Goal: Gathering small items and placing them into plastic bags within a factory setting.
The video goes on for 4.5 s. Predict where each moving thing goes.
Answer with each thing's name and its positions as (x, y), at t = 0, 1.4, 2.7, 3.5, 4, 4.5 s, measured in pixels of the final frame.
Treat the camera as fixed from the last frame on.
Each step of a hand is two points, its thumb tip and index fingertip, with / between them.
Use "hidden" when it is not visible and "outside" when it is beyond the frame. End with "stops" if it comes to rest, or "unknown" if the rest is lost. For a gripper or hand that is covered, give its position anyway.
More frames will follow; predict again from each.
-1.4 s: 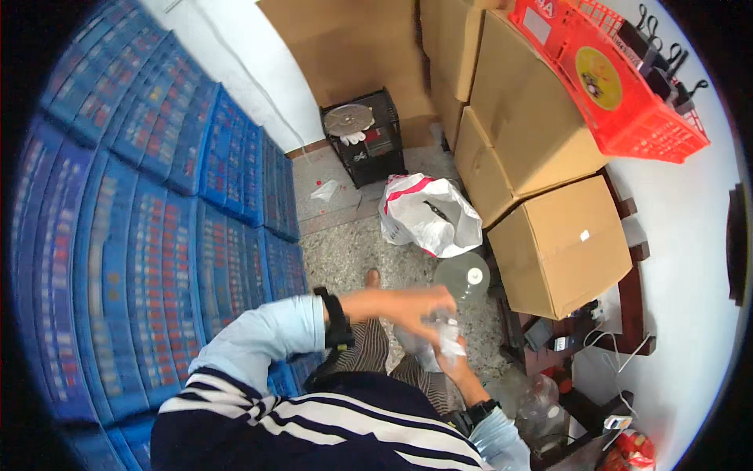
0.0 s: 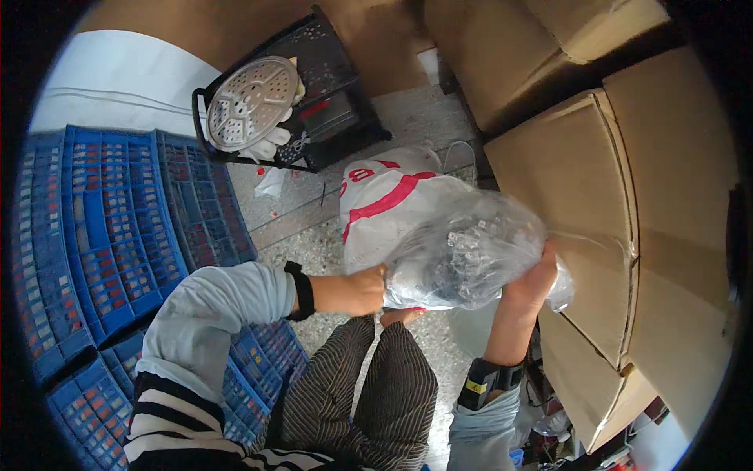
clear plastic bag of small metal parts: (468, 252) (451, 232) hidden hidden hidden hidden
white sack with red print: (394, 212) (446, 227) hidden hidden hidden hidden
left hand: (377, 302)/(378, 300) (315, 224)/(306, 216) outside outside outside outside
right hand: (550, 237)/(533, 215) (431, 319)/(442, 289) outside outside outside outside

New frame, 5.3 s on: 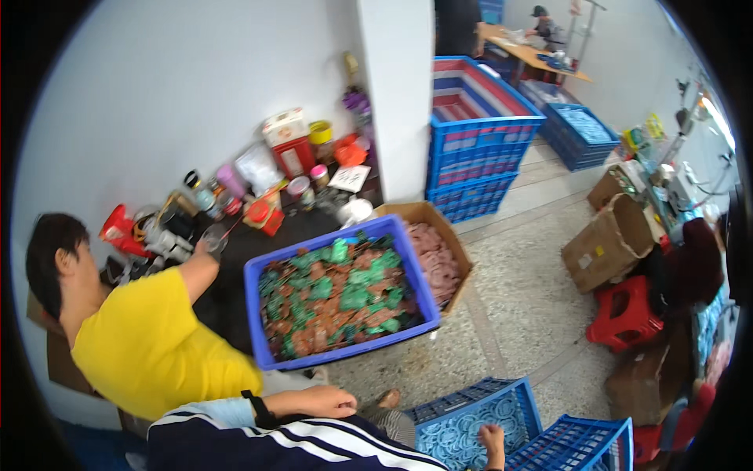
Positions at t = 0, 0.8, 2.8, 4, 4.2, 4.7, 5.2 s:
left hand: (353, 413)/(350, 410) (540, 282)/(533, 283) (516, 79)/(512, 81) (428, 37)/(426, 40) (421, 43)/(419, 47) (415, 31)/(413, 33) (410, 40)/(407, 43)
right hand: (483, 426)/(480, 430) (584, 383)/(581, 388) (567, 135)/(567, 138) (507, 49)/(510, 50) (499, 46)/(504, 48) (499, 45)/(502, 47) (487, 40)/(494, 41)

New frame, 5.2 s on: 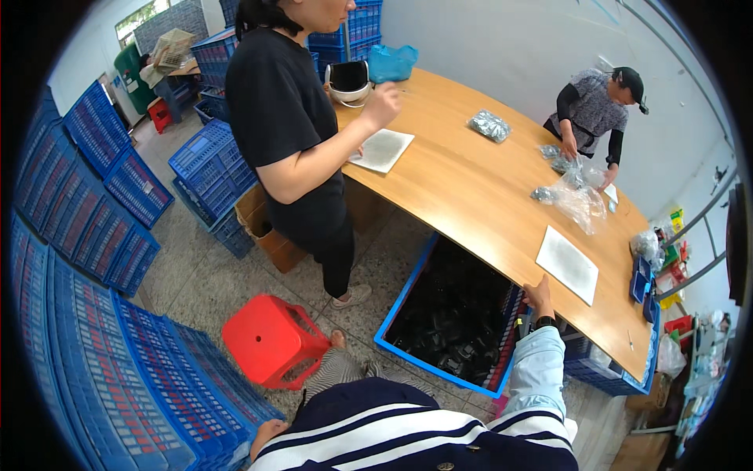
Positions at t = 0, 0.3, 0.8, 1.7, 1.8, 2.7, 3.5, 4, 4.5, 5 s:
dark thermos flask with strap: hidden hidden hidden (298, 91) (298, 91) (277, 104) (261, 232) (333, 299) (448, 294) (432, 313)
round silver and black thermos lid: hidden hidden hidden (300, 75) (300, 75) (272, 89) (238, 208) (298, 274) (458, 287) (480, 376)
left hand: (286, 425)/(283, 427) (260, 377)/(257, 377) (217, 291)/(217, 293) (267, 129)/(269, 129) (275, 117)/(276, 116) (284, 104)/(282, 102) (255, 260)/(275, 242) (323, 334)/(363, 316) (438, 319)/(464, 283) (432, 330)/(450, 284)
right hand: (526, 285)/(544, 273) (534, 298)/(554, 296) (459, 349)/(463, 354) (342, 182)/(346, 180) (341, 167)/(345, 165) (272, 365)/(278, 375) (239, 231)/(270, 207) (314, 315)/(347, 288) (434, 340)/(464, 288) (449, 367)/(432, 356)

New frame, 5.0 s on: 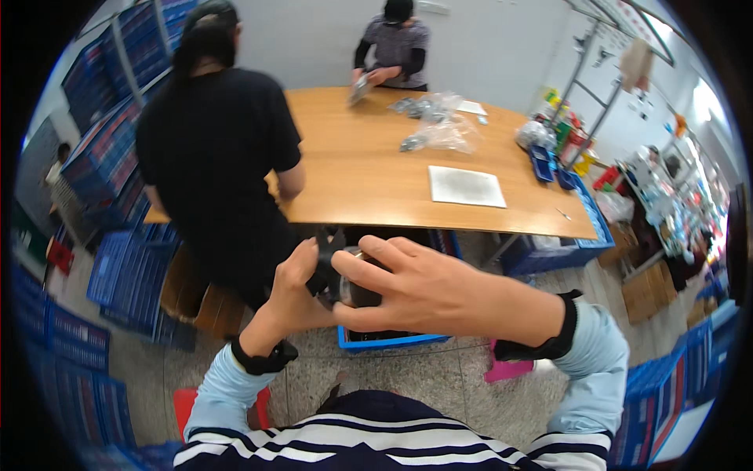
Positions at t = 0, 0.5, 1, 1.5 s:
dark thermos flask with strap: (338, 277) (326, 263) (363, 279) (445, 335)
round silver and black thermos lid: (361, 278) (296, 305) (480, 226) hidden
left hand: (356, 294)/(342, 249) (351, 284)/(315, 223) (383, 310)/(367, 251) (446, 371)/(453, 300)
right hand: (378, 309)/(353, 305) (372, 280)/(309, 262) (494, 234)/(479, 177) (442, 368)/(407, 348)

